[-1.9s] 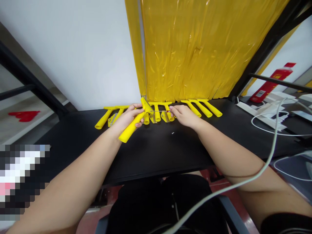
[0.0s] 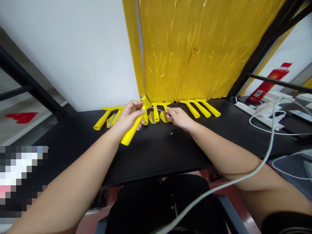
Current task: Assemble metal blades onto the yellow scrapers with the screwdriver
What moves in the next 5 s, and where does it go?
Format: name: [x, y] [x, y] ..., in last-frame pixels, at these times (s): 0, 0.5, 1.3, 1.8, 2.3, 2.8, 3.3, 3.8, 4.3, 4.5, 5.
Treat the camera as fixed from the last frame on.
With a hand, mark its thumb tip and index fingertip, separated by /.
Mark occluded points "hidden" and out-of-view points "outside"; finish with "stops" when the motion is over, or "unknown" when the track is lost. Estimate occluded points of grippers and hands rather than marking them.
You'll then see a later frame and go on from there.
yellow scraper: [136, 124] [135, 123] [134, 123] [133, 121] [134, 124] [135, 125] [146, 134] stops
small red-handled screwdriver: [164, 112] [164, 110] [164, 110] [165, 112] [170, 132] [171, 120] [166, 116] [163, 118] [165, 114] [165, 113] [167, 113]
left hand: [146, 111]/[141, 106] [145, 110]/[140, 106] [144, 111]/[139, 106] [142, 111]/[138, 105] [143, 111]/[142, 105] [146, 116]/[147, 109] [160, 123]/[160, 118] [158, 122]/[158, 118] [159, 122]/[158, 117] [159, 122]/[157, 116] [160, 121]/[157, 114]
right hand: [166, 107]/[168, 117] [165, 105]/[169, 115] [163, 110]/[167, 117] [169, 118]/[168, 120] [173, 135]/[174, 135] [172, 128]/[172, 127] [162, 120]/[164, 120] [164, 119]/[163, 119] [163, 117]/[163, 116] [162, 116]/[162, 115] [159, 116]/[163, 115]

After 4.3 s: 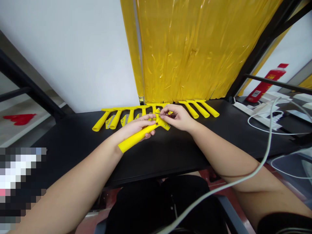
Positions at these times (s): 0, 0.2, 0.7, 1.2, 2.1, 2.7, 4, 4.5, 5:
yellow scraper: [142, 134] [142, 134] [143, 136] [137, 128] [135, 127] stops
left hand: [157, 123]/[156, 118] [157, 123]/[156, 117] [158, 122]/[155, 115] [149, 116]/[147, 109] [144, 114]/[144, 108] [145, 114]/[145, 108] [145, 113]/[144, 108] stops
right hand: [162, 118]/[161, 117] [161, 117]/[161, 116] [158, 117]/[161, 115] [162, 115]/[166, 111] [161, 118]/[160, 116] [161, 119]/[161, 117] [163, 111]/[168, 113] [162, 110]/[168, 113] [162, 111]/[165, 113]

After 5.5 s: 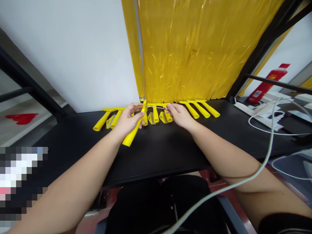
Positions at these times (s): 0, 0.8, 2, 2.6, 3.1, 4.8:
left hand: [145, 113]/[144, 107] [144, 112]/[142, 107] [146, 112]/[141, 106] [146, 114]/[144, 106] [145, 112]/[141, 106] [138, 110]/[136, 109]
right hand: [166, 105]/[168, 113] [162, 111]/[164, 110] [164, 108]/[167, 111] [165, 104]/[168, 114] [161, 108]/[166, 115] unknown

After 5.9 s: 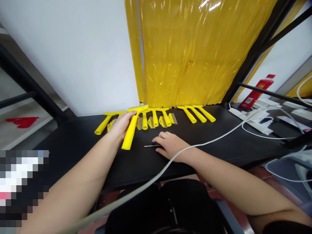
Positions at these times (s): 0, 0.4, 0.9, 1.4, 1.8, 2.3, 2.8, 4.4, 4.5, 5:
yellow scraper: [131, 128] [152, 125] [175, 116] [177, 114] [177, 115] [174, 111] stops
yellow scraper: [166, 118] [166, 118] [166, 118] [166, 118] [166, 118] [166, 118] [166, 118] [167, 111] [167, 111] [153, 114]
left hand: [138, 112]/[137, 114] [146, 114]/[143, 114] [149, 120]/[145, 114] [151, 123]/[148, 118] [152, 124]/[149, 120] stops
right hand: [158, 148]/[154, 143] [152, 127]/[153, 122] [174, 117]/[173, 113] [177, 116]/[175, 113] [176, 117]/[176, 113] [195, 90]/[198, 94] [179, 93]/[179, 98] [164, 116]/[165, 113] [165, 116]/[165, 112] [157, 135]/[157, 131]

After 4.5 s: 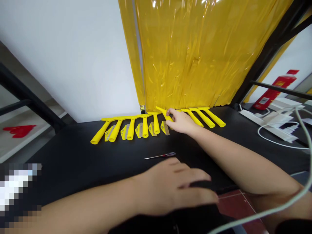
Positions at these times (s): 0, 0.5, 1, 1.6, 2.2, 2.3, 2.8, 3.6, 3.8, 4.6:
yellow scraper: [169, 119] [152, 133] [146, 134] [147, 137] [148, 139] [147, 139] [147, 139] [147, 140] [147, 140] [144, 135]
yellow plastic clamp plate: [175, 123] [175, 123] [173, 121] [172, 141] [163, 149] [163, 149] [163, 149] [161, 149] [163, 152] [167, 138]
flat metal blade: [178, 124] [178, 124] [178, 124] [178, 124] [177, 122] [177, 122] [176, 123] [171, 135] [171, 135] [178, 144]
left hand: [196, 197]/[219, 200] [154, 128]/[155, 128] [152, 130]/[155, 129] [154, 132]/[157, 132] [155, 133]/[158, 133] [155, 133]/[158, 133] [155, 133]/[158, 133] [153, 129]/[159, 134] [153, 129]/[158, 134] [149, 125]/[154, 129]
right hand: [167, 121]/[167, 117] [158, 147]/[158, 142] [174, 125]/[175, 128] [178, 148]/[178, 151] [174, 131]/[175, 132] [178, 127]/[178, 128] [178, 129]/[177, 130] [167, 157]/[165, 151] [171, 155]/[168, 152] [173, 134]/[169, 133]

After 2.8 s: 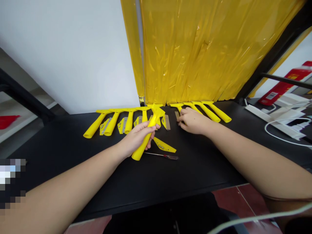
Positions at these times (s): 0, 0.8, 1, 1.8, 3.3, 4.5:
yellow plastic clamp plate: [164, 146] [162, 145] [164, 148] [169, 133] [168, 141] [168, 141]
flat metal blade: [177, 117] [173, 130] [174, 130] [181, 139] [176, 122] [175, 121]
left hand: [156, 127]/[159, 128] [154, 123]/[160, 129] [154, 123]/[159, 129] [149, 119]/[154, 123] [152, 134]/[147, 132] [152, 136]/[150, 134]
right hand: [180, 123]/[178, 124] [168, 154]/[166, 147] [173, 151]/[170, 148] [176, 128]/[171, 127] [173, 123]/[175, 122] [169, 116]/[170, 119]

